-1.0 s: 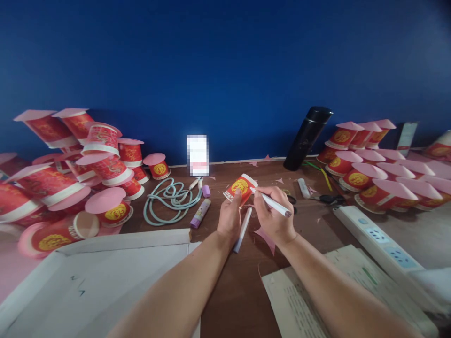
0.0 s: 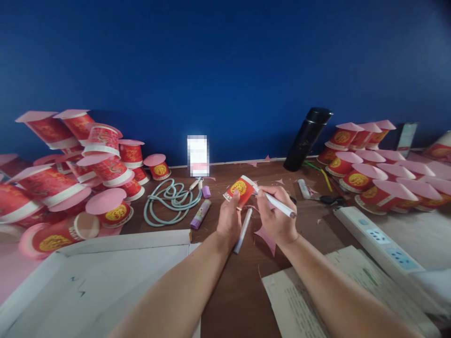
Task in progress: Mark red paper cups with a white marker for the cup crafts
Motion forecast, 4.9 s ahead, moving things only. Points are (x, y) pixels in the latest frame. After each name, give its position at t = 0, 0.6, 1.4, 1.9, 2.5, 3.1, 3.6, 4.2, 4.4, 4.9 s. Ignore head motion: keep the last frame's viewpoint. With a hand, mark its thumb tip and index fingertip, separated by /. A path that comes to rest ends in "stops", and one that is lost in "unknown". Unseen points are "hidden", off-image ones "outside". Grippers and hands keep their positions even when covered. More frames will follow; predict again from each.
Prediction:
white marker: (278, 203) (277, 202) (276, 201) (275, 202) (274, 203) (271, 205) stops
right hand: (261, 195)/(260, 191) (260, 193)/(260, 189) (261, 193)/(259, 190) (260, 193)/(259, 191) (258, 195)/(257, 193) (256, 197)/(255, 196) stops

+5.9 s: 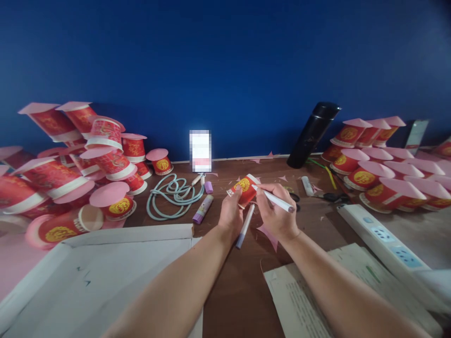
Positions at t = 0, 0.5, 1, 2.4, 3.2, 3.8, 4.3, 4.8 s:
left hand: (242, 187)/(246, 185) (240, 186)/(244, 184) (238, 186)/(240, 183) (239, 186)/(241, 184) (239, 186)/(241, 185) (232, 183)/(237, 182) (242, 187)/(243, 183) (240, 186)/(243, 183)

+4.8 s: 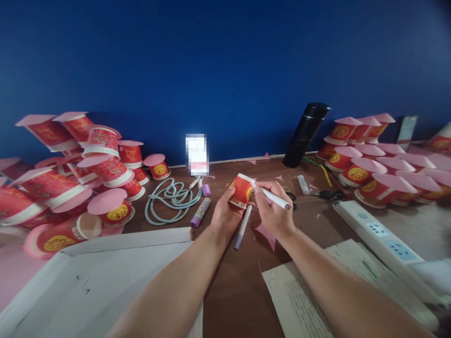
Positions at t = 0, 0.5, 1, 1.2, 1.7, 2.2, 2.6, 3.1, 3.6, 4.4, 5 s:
white marker: (273, 197) (273, 197) (271, 197) (270, 197) (268, 200) (270, 200) (266, 190) (277, 190) (277, 195) (274, 195) (269, 197)
left hand: (236, 187)/(238, 185) (234, 187)/(237, 184) (235, 187)/(238, 184) (234, 187)/(236, 185) (233, 187)/(234, 185) (232, 186)/(234, 185) (235, 186)/(240, 184) (249, 192)/(248, 188) stops
right hand: (258, 190)/(257, 186) (258, 190)/(256, 187) (257, 190)/(255, 190) (255, 191)/(254, 191) (253, 193)/(252, 193) (254, 192)/(252, 190) (258, 184)/(255, 179) (270, 180)/(267, 174) (261, 188)/(261, 184) (259, 189)/(258, 188) (254, 193)/(253, 193)

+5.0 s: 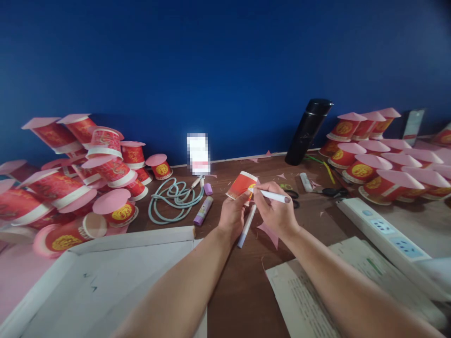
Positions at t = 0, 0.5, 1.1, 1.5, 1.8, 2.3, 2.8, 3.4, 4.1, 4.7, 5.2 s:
white marker: (272, 195) (281, 191) (280, 191) (279, 191) (278, 191) (275, 193) (274, 196) (278, 195) (278, 194) (281, 193) (276, 194)
right hand: (256, 191)/(256, 191) (265, 185)/(263, 181) (263, 186)/(262, 183) (263, 185)/(262, 183) (262, 186)/(261, 184) (259, 189)/(258, 190) (257, 191)/(256, 189) (260, 189)/(259, 188) (261, 188)/(260, 186) (263, 186)/(262, 182) (259, 189)/(258, 188)

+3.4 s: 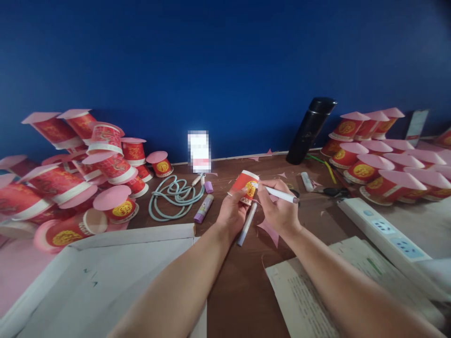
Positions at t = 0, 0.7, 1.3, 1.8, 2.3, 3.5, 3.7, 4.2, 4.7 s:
red paper cup with gold emblem: (245, 187) (245, 186) (246, 186) (245, 186) (245, 186) (258, 177) (260, 176) (253, 172) (254, 173)
white marker: (279, 193) (280, 192) (282, 191) (277, 192) (277, 194) (278, 188) (279, 187) (272, 182) (272, 183)
left hand: (248, 188)/(246, 183) (250, 188)/(247, 184) (251, 189)/(249, 184) (250, 188)/(248, 184) (250, 189)/(248, 184) (253, 187)/(256, 183) (258, 189)/(260, 185) (247, 187)/(247, 185) (255, 186)/(257, 184)
right hand: (261, 188)/(260, 186) (262, 186)/(261, 184) (264, 184)/(263, 181) (260, 188)/(259, 186) (261, 188)/(260, 184) (265, 180)/(259, 177) (268, 179)/(263, 174) (263, 178)/(267, 171) (262, 176)/(261, 172)

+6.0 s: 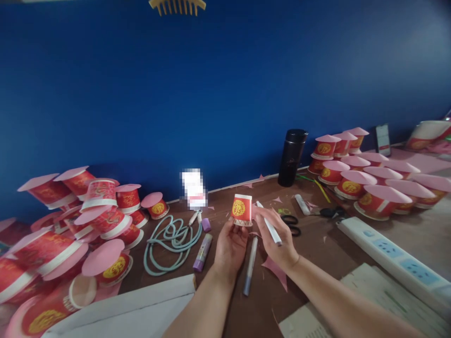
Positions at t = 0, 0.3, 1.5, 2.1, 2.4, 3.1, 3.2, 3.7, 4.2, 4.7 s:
white marker: (271, 227) (265, 218) (270, 233) (266, 234) stops
left hand: (234, 218)/(235, 215) (235, 220)/(236, 218) (246, 223)/(248, 227) (246, 223)/(248, 225) (246, 224)/(247, 225) (245, 224)/(247, 228) (245, 225)/(246, 228) (243, 224)/(244, 229) (243, 223)/(244, 228) (246, 225)/(247, 229)
right hand: (259, 219)/(253, 209) (255, 214)/(256, 205) (255, 226)/(252, 221) (253, 227)/(250, 224) (253, 227)/(250, 223) (254, 225)/(252, 222) (254, 225)/(252, 222) (254, 226)/(252, 224) stops

